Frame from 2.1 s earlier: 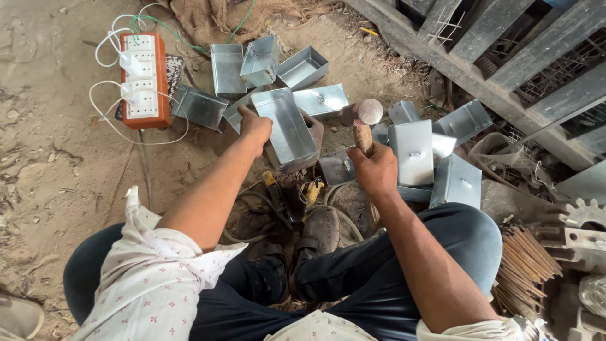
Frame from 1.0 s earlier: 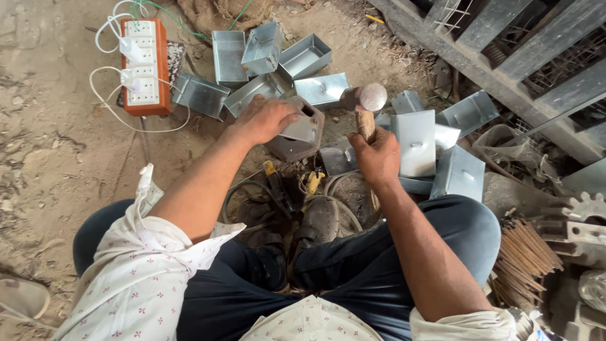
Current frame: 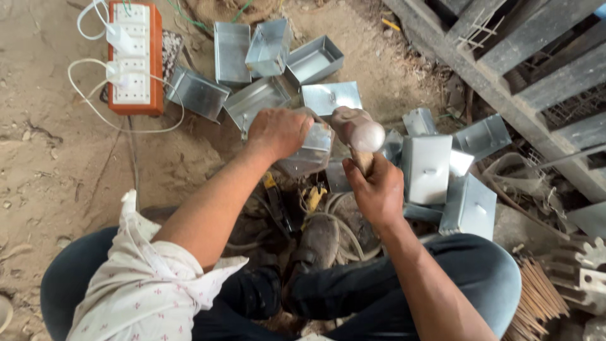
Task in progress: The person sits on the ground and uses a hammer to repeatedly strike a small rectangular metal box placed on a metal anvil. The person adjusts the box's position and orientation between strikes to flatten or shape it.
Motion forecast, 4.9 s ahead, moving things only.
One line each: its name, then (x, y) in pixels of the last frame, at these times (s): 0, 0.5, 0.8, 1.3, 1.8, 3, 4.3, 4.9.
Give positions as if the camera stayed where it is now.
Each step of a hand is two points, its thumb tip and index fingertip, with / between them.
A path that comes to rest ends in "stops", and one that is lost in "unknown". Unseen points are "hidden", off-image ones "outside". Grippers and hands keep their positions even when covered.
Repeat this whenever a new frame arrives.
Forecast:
wooden-handled hammer: (363, 156) (370, 151) (367, 144) (357, 147) (353, 144) (382, 144) (337, 155) (356, 143)
rectangular sheet-metal box: (298, 141) (302, 135) (302, 135) (302, 137) (304, 136) (308, 127) (303, 135) (307, 131)
left hand: (312, 114)/(304, 122) (315, 116)/(301, 126) (315, 117)/(301, 124) (316, 120)/(302, 128) (316, 121)/(301, 129) (272, 111)/(287, 127) (283, 116)/(298, 134) (285, 114)/(300, 131)
right hand: (347, 160)/(359, 167) (354, 158)/(359, 164) (351, 154)/(358, 164) (346, 156)/(350, 163) (346, 153)/(347, 166) (367, 151)/(371, 162) (326, 169)/(328, 170) (337, 158)/(336, 158)

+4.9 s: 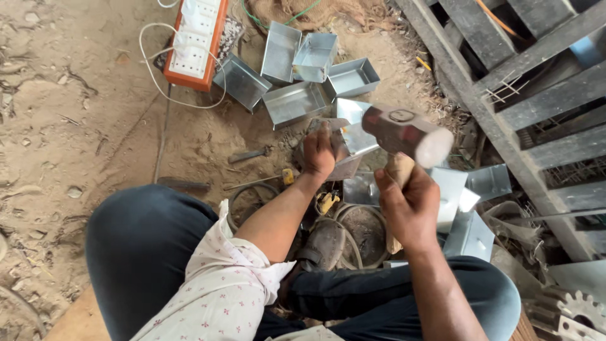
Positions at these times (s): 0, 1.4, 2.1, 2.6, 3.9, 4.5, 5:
wooden-handled hammer: (401, 166) (389, 170) (378, 173) (382, 166) (376, 157) (420, 168) (441, 169)
rectangular sheet-metal box: (338, 144) (336, 142) (335, 146) (337, 145) (340, 150) (355, 147) (359, 147)
left hand: (322, 124)/(330, 143) (320, 125)/(328, 145) (319, 126)/(328, 147) (321, 126)/(328, 145) (322, 127)/(329, 146) (319, 127)/(326, 140) (353, 132)/(352, 127)
right hand: (380, 177)/(376, 176) (367, 180)/(367, 185) (364, 188)/(364, 192) (367, 179)/(369, 169) (360, 162)/(363, 153) (401, 171)/(399, 192) (423, 173)/(415, 189)

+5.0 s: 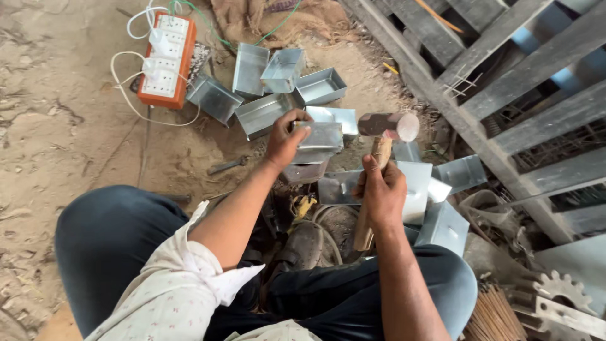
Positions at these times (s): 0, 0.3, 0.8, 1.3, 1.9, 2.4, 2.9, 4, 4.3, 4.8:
wooden-handled hammer: (382, 151) (380, 149) (354, 153) (365, 148) (382, 152) (348, 186) (304, 213) (318, 208) (309, 205) (314, 198)
rectangular sheet-metal box: (315, 142) (306, 145) (304, 142) (307, 144) (306, 144) (309, 141) (308, 140) (299, 118) (297, 122) (296, 123)
left hand: (306, 129)/(307, 125) (297, 118)/(306, 118) (292, 121)/(304, 121) (293, 123)/(303, 124) (292, 122)/(302, 124) (294, 119)/(304, 121) (289, 122)/(299, 122) (275, 105)/(286, 100) stops
right hand: (366, 155)/(363, 172) (364, 155)/(362, 167) (345, 159)/(347, 170) (356, 155)/(352, 171) (368, 152)/(363, 160) (340, 177)/(337, 187) (297, 206)/(300, 212) (307, 206)/(304, 208) (302, 201)/(300, 204) (304, 198)/(302, 204)

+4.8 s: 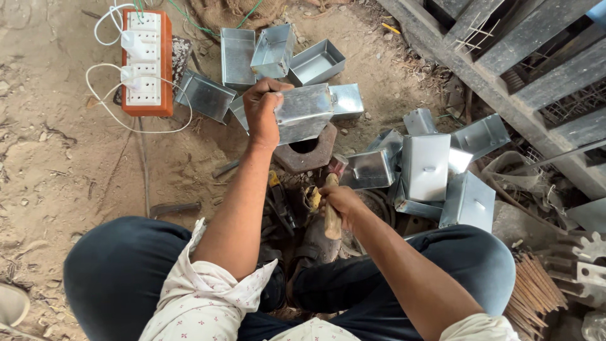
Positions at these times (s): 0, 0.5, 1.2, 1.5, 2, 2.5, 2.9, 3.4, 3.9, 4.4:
wooden-handled hammer: (332, 188) (336, 183) (410, 126) (395, 121) (383, 117) (373, 113) (371, 107) (394, 125) (408, 122) (388, 150)
rectangular sheet-metal box: (303, 113) (305, 116) (307, 130) (309, 132) (311, 132) (311, 132) (310, 133) (306, 142) (311, 99) (299, 115)
left hand: (277, 97)/(289, 92) (281, 100)/(294, 96) (288, 107)/(300, 109) (290, 107)/(302, 107) (291, 109)/(304, 109) (293, 109)/(305, 111) (291, 111)/(304, 112) (309, 146)/(322, 122) (319, 135)/(312, 132) (324, 153)/(316, 159)
right hand: (322, 189)/(321, 195) (326, 188)/(324, 192) (396, 139)/(382, 145) (385, 136)/(377, 151) (371, 137)/(368, 150) (360, 132)/(359, 143) (362, 130)/(361, 145) (387, 138)/(377, 151) (399, 132)/(387, 145) (370, 157)/(371, 157)

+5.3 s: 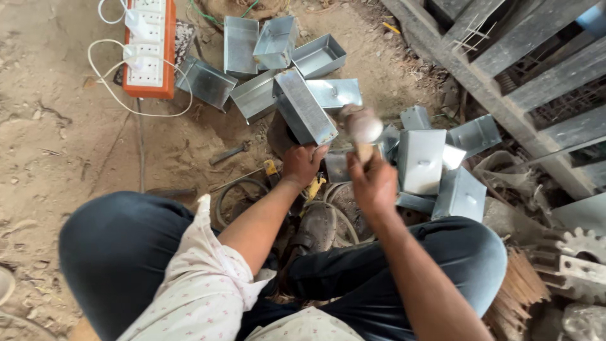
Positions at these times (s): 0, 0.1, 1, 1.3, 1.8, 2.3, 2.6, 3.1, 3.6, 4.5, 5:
wooden-handled hammer: (364, 149) (350, 148) (347, 154) (349, 157) (341, 152) (340, 152) (335, 155) (352, 150) (343, 153) (347, 145) (359, 149)
right hand: (348, 156)/(352, 165) (339, 157)/(349, 169) (339, 165)/(348, 171) (340, 164)/(351, 168) (333, 164)/(344, 174) (332, 165)/(346, 171) (331, 164)/(343, 173) (341, 153)/(348, 154) (336, 163)/(350, 169) (339, 157)/(348, 169) (347, 158)/(349, 174)

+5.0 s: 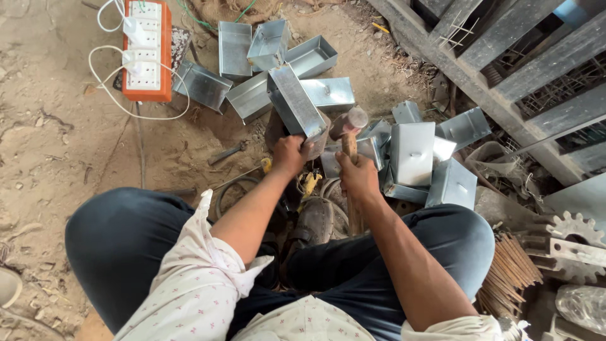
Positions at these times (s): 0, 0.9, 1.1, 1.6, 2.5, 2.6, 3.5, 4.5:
wooden-handled hammer: (349, 144) (371, 130) (354, 148) (335, 148) (343, 139) (357, 140) (354, 121) (317, 132)
rectangular sheet-metal box: (296, 103) (288, 129) (291, 132) (288, 134) (292, 134) (296, 125) (306, 120) (303, 137)
left hand: (314, 144)/(304, 145) (301, 100)/(284, 117) (301, 102)/(285, 118) (300, 105)/(281, 125) (301, 105)/(281, 121) (298, 93)/(282, 110) (270, 106)/(284, 127) (284, 112)/(292, 126)
right hand: (338, 153)/(341, 168) (372, 136)/(360, 153) (347, 148)/(343, 160) (335, 147)/(338, 169) (343, 140)/(338, 164) (358, 141)/(345, 164) (354, 128)/(346, 149) (305, 130)/(305, 135)

